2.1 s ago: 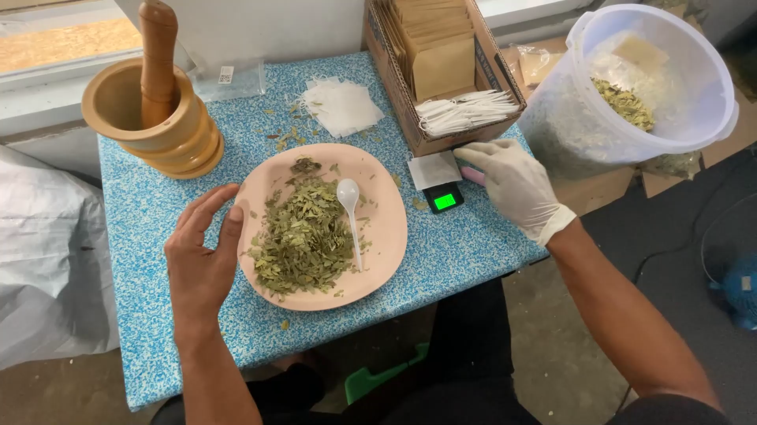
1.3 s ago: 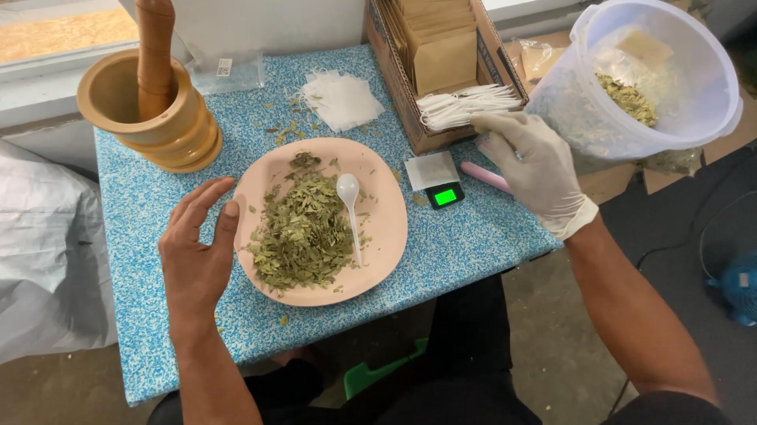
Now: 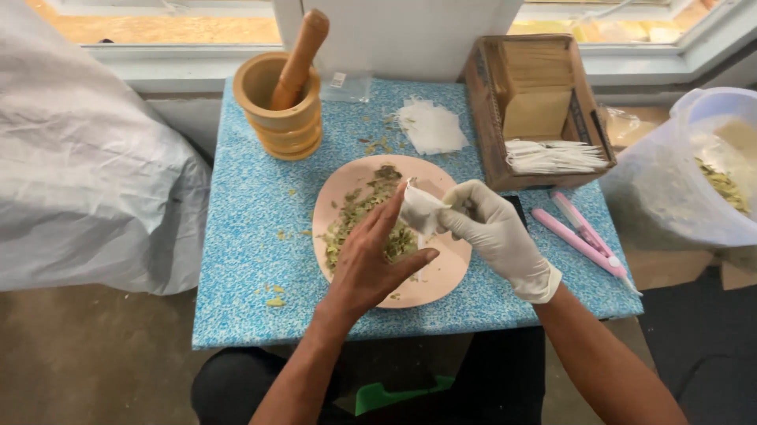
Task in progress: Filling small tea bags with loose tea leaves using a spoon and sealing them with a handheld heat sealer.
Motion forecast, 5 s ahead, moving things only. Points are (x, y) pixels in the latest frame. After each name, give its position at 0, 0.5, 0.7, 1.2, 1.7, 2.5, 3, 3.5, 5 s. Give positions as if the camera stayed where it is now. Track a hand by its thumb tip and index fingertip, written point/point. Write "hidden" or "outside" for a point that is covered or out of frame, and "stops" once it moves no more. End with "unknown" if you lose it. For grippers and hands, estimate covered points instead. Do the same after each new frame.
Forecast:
white tea bag: (422, 209) (376, 205) (347, 193) (343, 194) (343, 192) (365, 205) (365, 207) (381, 217) (370, 208)
white plastic spoon: (421, 231) (421, 231) (421, 231) (427, 223) (453, 209) (446, 209) (439, 205) (463, 181) (456, 215)
left hand: (436, 254)/(404, 182) (388, 229)/(376, 191) (366, 214)/(349, 171) (360, 216)/(344, 173) (360, 215)/(343, 173) (365, 229)/(362, 187) (364, 229)/(362, 188) (375, 237)/(379, 198) (375, 233)/(368, 192)
right hand: (433, 213)/(440, 205) (444, 199)/(445, 190) (436, 240)/(425, 244) (428, 229)/(427, 243) (460, 200)/(450, 195) (464, 196)/(455, 195) (450, 197)/(443, 193) (486, 166)/(478, 162) (474, 203)/(467, 201)

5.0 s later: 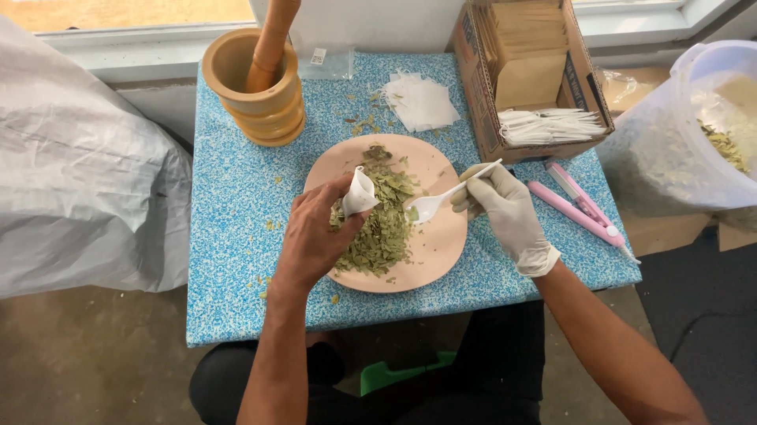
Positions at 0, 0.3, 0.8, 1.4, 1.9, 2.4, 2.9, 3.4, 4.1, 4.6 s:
white tea bag: (358, 192) (369, 199) (373, 201) (352, 185) (410, 207) (506, 171) (524, 181) (524, 181) (524, 181) (513, 173)
white plastic spoon: (450, 194) (465, 166) (441, 170) (401, 238) stops
left hand: (365, 218)/(355, 176) (372, 224)/(366, 186) (376, 227)/(371, 188) (376, 208)/(347, 170) (415, 237)/(401, 190) (347, 198)/(304, 143) (338, 193)/(298, 138) (316, 179)/(310, 157) (300, 170)/(314, 156) (308, 176)/(315, 158)
right hand: (468, 180)/(460, 178) (492, 151)/(484, 148) (447, 166)/(442, 155) (402, 242)/(400, 242) (409, 218)/(416, 200) (511, 174)/(517, 179) (600, 117)/(597, 98) (501, 107)/(482, 104) (495, 183)/(501, 170) (493, 181)/(499, 181)

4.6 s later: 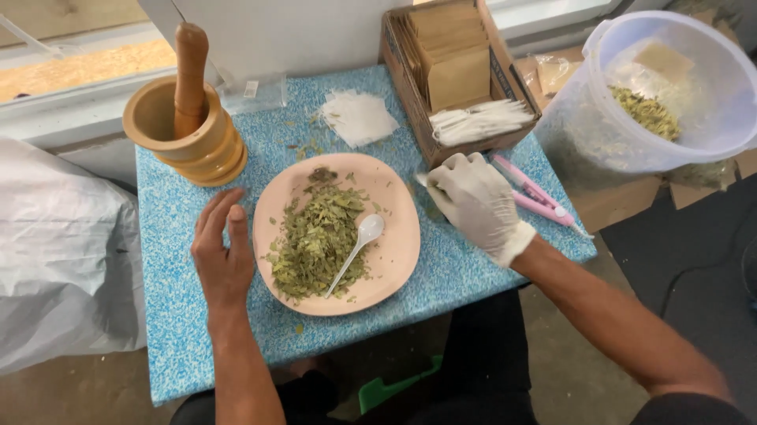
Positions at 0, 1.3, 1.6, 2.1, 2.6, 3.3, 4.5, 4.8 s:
white tea bag: (423, 179) (353, 220) (361, 227) (350, 238) (339, 238) (305, 164) (295, 152) (294, 153)
pink handheld heat sealer: (532, 195) (513, 205) (426, 219) (382, 218) (370, 210) (343, 155) stops
left hand: (236, 210)/(245, 190) (350, 235)/(349, 208) (364, 242)/(356, 206) (357, 239)/(348, 207) (353, 235)/(347, 207) (312, 162)/(318, 154) (317, 156)/(318, 148) (317, 157)/(318, 152)
right hand: (430, 185)/(435, 184) (516, 223)/(511, 193) (423, 232)/(413, 213) (383, 232)/(374, 196) (370, 225)/(363, 196) (346, 173)/(343, 142) (350, 172)/(345, 144) (344, 169)/(339, 144)

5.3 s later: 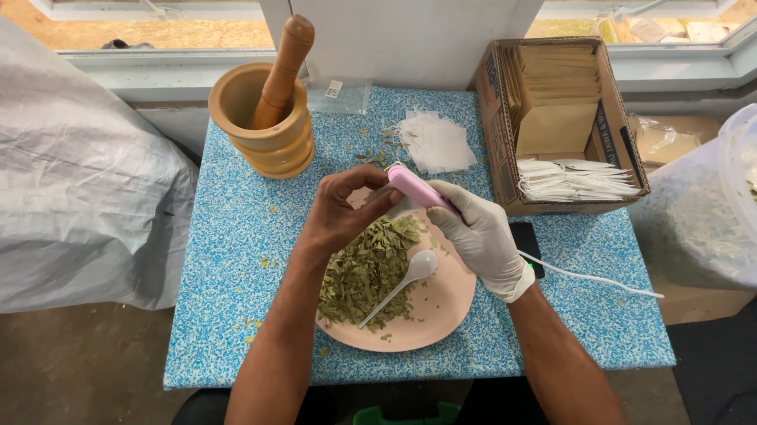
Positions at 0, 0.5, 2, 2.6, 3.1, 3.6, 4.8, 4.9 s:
white tea bag: (402, 204) (403, 205) (404, 211) (401, 197) (396, 198) (398, 199) (498, 152) (552, 122)
pink handheld heat sealer: (422, 192) (423, 191) (422, 195) (522, 233) (591, 263) (594, 266) (606, 283) (606, 283)
left hand: (401, 193)/(396, 188) (402, 194)/(400, 191) (402, 198)/(398, 197) (387, 199)/(387, 194) (384, 196)/(386, 190) (383, 200)/(385, 193) (389, 193)/(395, 187) (380, 189)/(389, 182)
right hand: (422, 206)/(422, 179) (426, 206)/(427, 180) (423, 216)/(428, 184) (533, 261)/(541, 216) (592, 275)/(600, 270) (585, 289)/(614, 255) (523, 145)/(508, 140) (574, 122)/(573, 111)

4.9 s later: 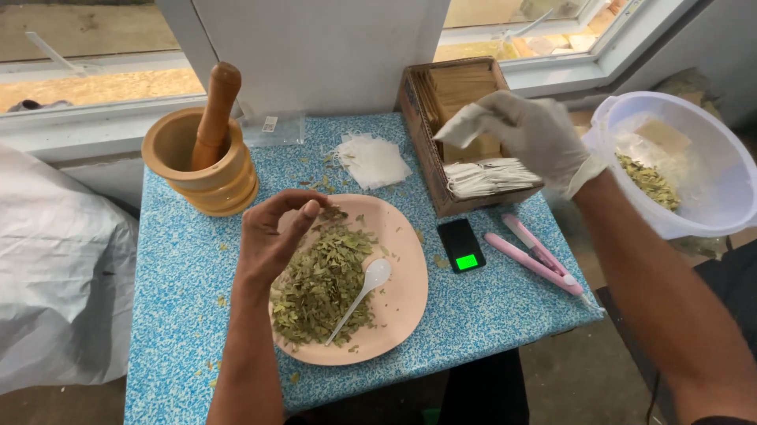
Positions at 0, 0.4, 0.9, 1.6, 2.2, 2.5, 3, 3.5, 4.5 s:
white tea bag: (460, 126) (492, 157) (481, 166) (481, 168) (481, 165) (481, 167) hidden hidden hidden
left hand: (320, 204)/(328, 198) (320, 203)/(328, 199) (321, 203)/(329, 199) (318, 202)/(327, 199) (316, 201)/(327, 198) (317, 202)/(328, 199) (304, 193)/(323, 194) (274, 189)/(304, 192) (308, 207)/(319, 203)
right hand: (477, 125)/(475, 116) (507, 151)/(498, 151) (480, 156)/(485, 159) (473, 145)/(482, 168) (477, 141)/(483, 163) (484, 148)/(497, 168) (485, 146)/(491, 153) (409, 156)/(406, 149) (397, 137)/(388, 92)

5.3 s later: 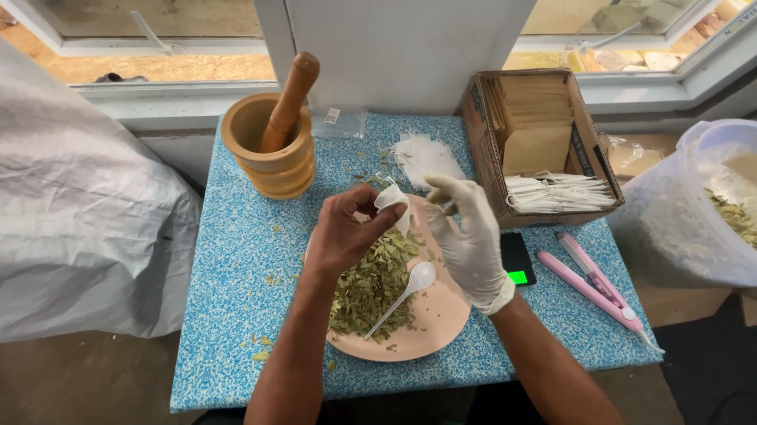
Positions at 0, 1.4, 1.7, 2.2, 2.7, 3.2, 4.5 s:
white plastic spoon: (402, 297) (402, 297) (402, 297) (399, 300) (400, 307) (469, 282) (443, 274)
white tea bag: (394, 208) (396, 215) (390, 215) (362, 193) (360, 195) (358, 195) (387, 221)
left hand: (401, 212)/(387, 215) (395, 217)/(395, 205) (385, 211)/(384, 206) (352, 188)/(353, 183) (352, 189)/(355, 184) (346, 190)/(353, 185) (378, 212)/(388, 207)
right hand: (424, 204)/(429, 179) (412, 227)/(404, 214) (411, 221)/(401, 211) (415, 292)/(414, 294) (413, 290)/(405, 301) (460, 296)/(450, 282) (438, 280)/(431, 272)

